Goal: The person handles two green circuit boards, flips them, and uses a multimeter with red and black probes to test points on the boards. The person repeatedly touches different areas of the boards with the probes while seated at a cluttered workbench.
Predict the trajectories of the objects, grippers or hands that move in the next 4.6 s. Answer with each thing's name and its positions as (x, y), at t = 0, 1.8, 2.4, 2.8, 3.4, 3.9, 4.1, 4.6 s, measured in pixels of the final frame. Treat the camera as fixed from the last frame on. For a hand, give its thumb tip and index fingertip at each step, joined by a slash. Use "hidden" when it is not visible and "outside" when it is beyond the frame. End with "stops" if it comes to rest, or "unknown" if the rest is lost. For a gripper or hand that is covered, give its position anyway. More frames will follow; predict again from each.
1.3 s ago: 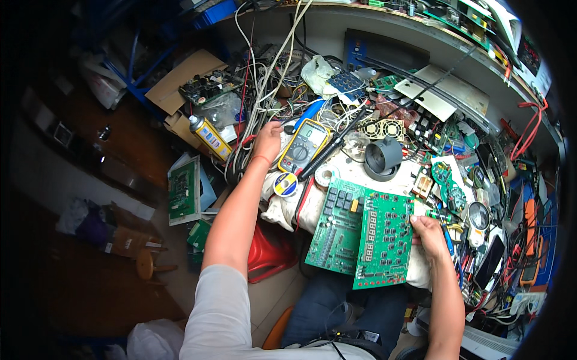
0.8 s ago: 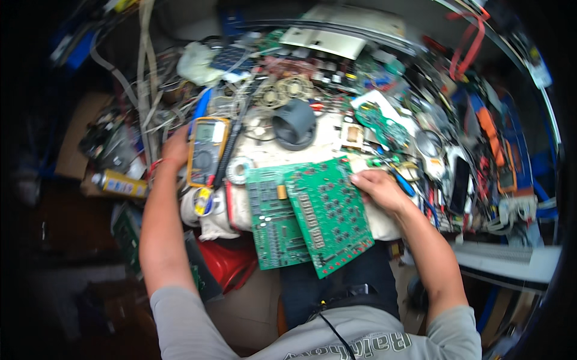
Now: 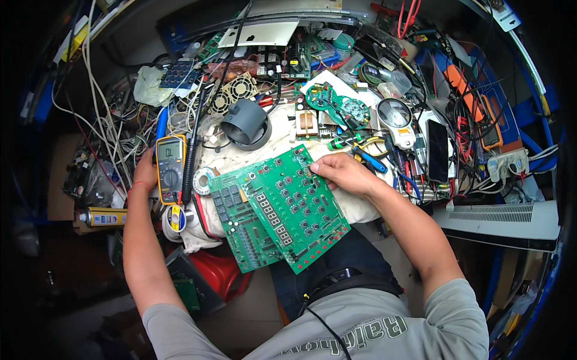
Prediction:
green circuit board with digit display and buttons: (295, 207) (345, 168) (352, 165) (353, 167) (303, 201) (294, 204) stops
left hand: (158, 162)/(155, 148) (371, 239)/(361, 214) (353, 247)/(347, 230) (346, 251)/(340, 235) (308, 251)/(294, 225) (281, 251)/(269, 231) (282, 255)/(270, 235) (250, 272)/(244, 256)
right hand: (312, 166)/(316, 180) (368, 208)/(364, 185) (380, 194)/(374, 188) (383, 192)/(380, 186) (327, 239)/(317, 222) (301, 267)/(289, 242) (312, 267)/(306, 234) (385, 207)/(390, 187)

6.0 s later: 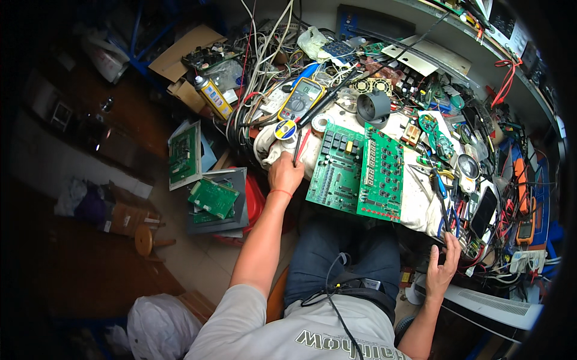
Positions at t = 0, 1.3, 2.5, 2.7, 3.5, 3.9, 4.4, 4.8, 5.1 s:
red multimeter probe: (303, 146) (458, 283) (460, 250) (454, 242) (450, 229) (448, 222) (456, 224) (439, 256) (452, 255)
black multimeter probe: (298, 147) (454, 273) (456, 247) (450, 239) (448, 224) (447, 216) (459, 218) (445, 249) (416, 214)
left hand: (297, 160)/(291, 160) (295, 107)/(287, 109) (268, 98)/(267, 101) (293, 105)/(290, 101) (291, 99)/(288, 83) (280, 97)/(284, 84) (261, 87)/(269, 74) (363, 250)/(375, 231) (377, 286)/(391, 278)
right hand: (437, 249)/(447, 234) (462, 299)/(446, 276) (467, 257)/(449, 245) (459, 250)/(441, 239) (450, 241)/(433, 233) (450, 241)/(433, 233) (453, 256)/(440, 236) (409, 275)/(413, 254) (381, 304)/(398, 287)

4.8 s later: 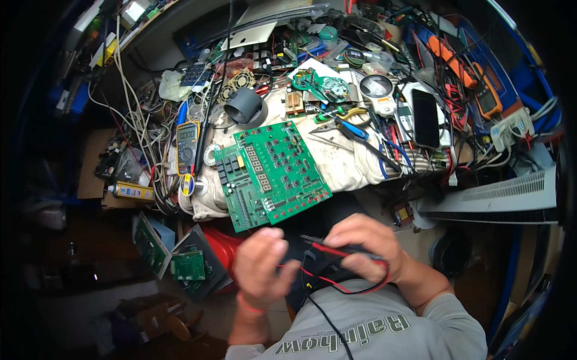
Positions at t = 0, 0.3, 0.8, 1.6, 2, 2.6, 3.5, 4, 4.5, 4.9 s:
red multimeter probe: (338, 252) (364, 232) (403, 199) (326, 151) (322, 153) stops
black multimeter probe: (336, 245) (275, 235) (172, 208) (280, 127) (281, 130) (282, 130) (283, 132) (289, 134) stops
left hand: (295, 256)/(283, 240) (332, 280)/(334, 270) (144, 227)/(159, 193) (291, 130)/(286, 128) (292, 134)/(286, 132) (292, 133)/(285, 132) (293, 135)/(287, 134) (296, 136)/(292, 133) stops
right hand: (343, 265)/(335, 241) (340, 298)/(338, 282) (446, 179)/(391, 186) (310, 147)/(312, 141) (309, 150)/(311, 143) stops

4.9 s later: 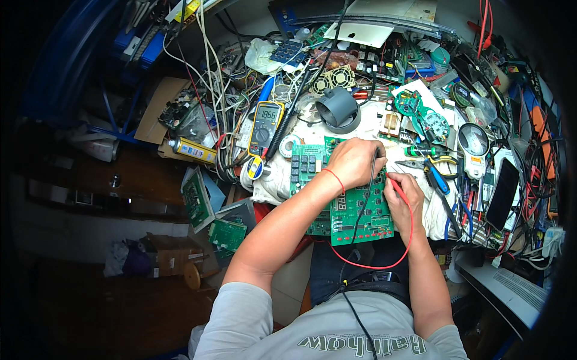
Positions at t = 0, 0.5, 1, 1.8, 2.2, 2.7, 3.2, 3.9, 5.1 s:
green circuit board with digit display and buttons: (359, 193) (359, 193) (359, 193) (359, 193) (359, 193) (359, 193) (359, 193) (359, 193) (370, 188)
red multimeter probe: (398, 188) (397, 188) (399, 191) (406, 177) (404, 175) (401, 175) (400, 175) (401, 174) (389, 236)
black multimeter probe: (377, 155) (376, 154) (362, 152) (358, 162) (358, 162) (356, 163) (357, 164) (356, 164) (337, 206)
left hand: (382, 162)/(378, 157) (382, 162)/(379, 156) (374, 158)/(371, 152) (369, 166)/(366, 160) (369, 167)/(366, 162) (368, 167)/(365, 161) (367, 166)/(365, 162) (367, 167)/(366, 162) (328, 205)/(339, 195)
right hand: (390, 182)/(393, 175) (389, 181)/(392, 175) (388, 184)/(392, 178) (396, 172)/(394, 165) (391, 169)/(388, 166) (389, 170)/(387, 167) (388, 170)/(386, 169) (388, 169)/(385, 169) (358, 252)/(379, 223)

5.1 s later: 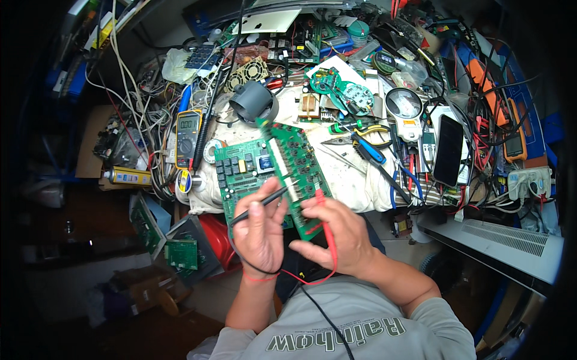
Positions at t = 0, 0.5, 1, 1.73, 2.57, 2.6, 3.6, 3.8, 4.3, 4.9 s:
green circuit board with digit display and buttons: (297, 175) (352, 155) stops
red multimeter probe: (325, 220) (412, 177) (348, 196) (327, 173) stops
black multimeter probe: (263, 202) (270, 183) (286, 150) (299, 147) (299, 148) (298, 148) (303, 147) (301, 148) (298, 148) (293, 146)
left hand: (253, 204)/(263, 190) (270, 180)/(275, 170) (298, 149)/(295, 145) (306, 147)/(303, 145) (306, 149)/(303, 149) (306, 149)/(303, 148) (307, 148)/(304, 146) (306, 148)/(304, 147) stops
right hand: (299, 243)/(311, 210) (398, 184)/(403, 168) (338, 189)/(334, 168) (324, 173)/(322, 162) stops

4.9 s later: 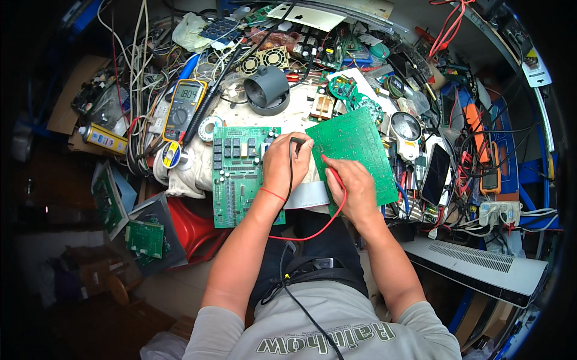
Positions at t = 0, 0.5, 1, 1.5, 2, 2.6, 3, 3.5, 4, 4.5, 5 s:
green circuit board with digit display and buttons: (352, 160) (352, 160) (352, 160) (352, 160) (352, 163) (294, 169) (287, 177) stops
green circuit board with relays: (244, 176) (244, 176) (244, 176) (244, 176) (244, 176) (241, 168) (238, 169) (235, 157) stops
red multimeter probe: (333, 172) (339, 174) (328, 171) (328, 171) (403, 179) (282, 203) (295, 207) (368, 186) (349, 152) (344, 139) (339, 148)
black multimeter probe: (299, 141) (301, 142) (302, 143) (302, 142) (263, 153) (236, 201) (231, 198) (212, 212) (263, 154) (294, 129) (299, 131)
left hand: (310, 143)/(306, 143) (308, 145)/(306, 143) (309, 145)/(306, 143) (309, 144)/(306, 141) (275, 149)/(275, 141) (245, 191)/(248, 177) (242, 187)/(239, 176) (210, 210)/(207, 182) (281, 153)/(274, 128) (313, 131)/(312, 126) (316, 133)/(305, 131)
right hand: (329, 172)/(330, 159) (335, 175)/(336, 160) (325, 170)/(324, 155) (327, 169)/(325, 155) (391, 178)/(397, 164) (267, 232)/(269, 209) (279, 238)/(279, 212) (380, 206)/(366, 170) (346, 147)/(340, 137) (341, 131)/(328, 130) (328, 142)/(323, 140)

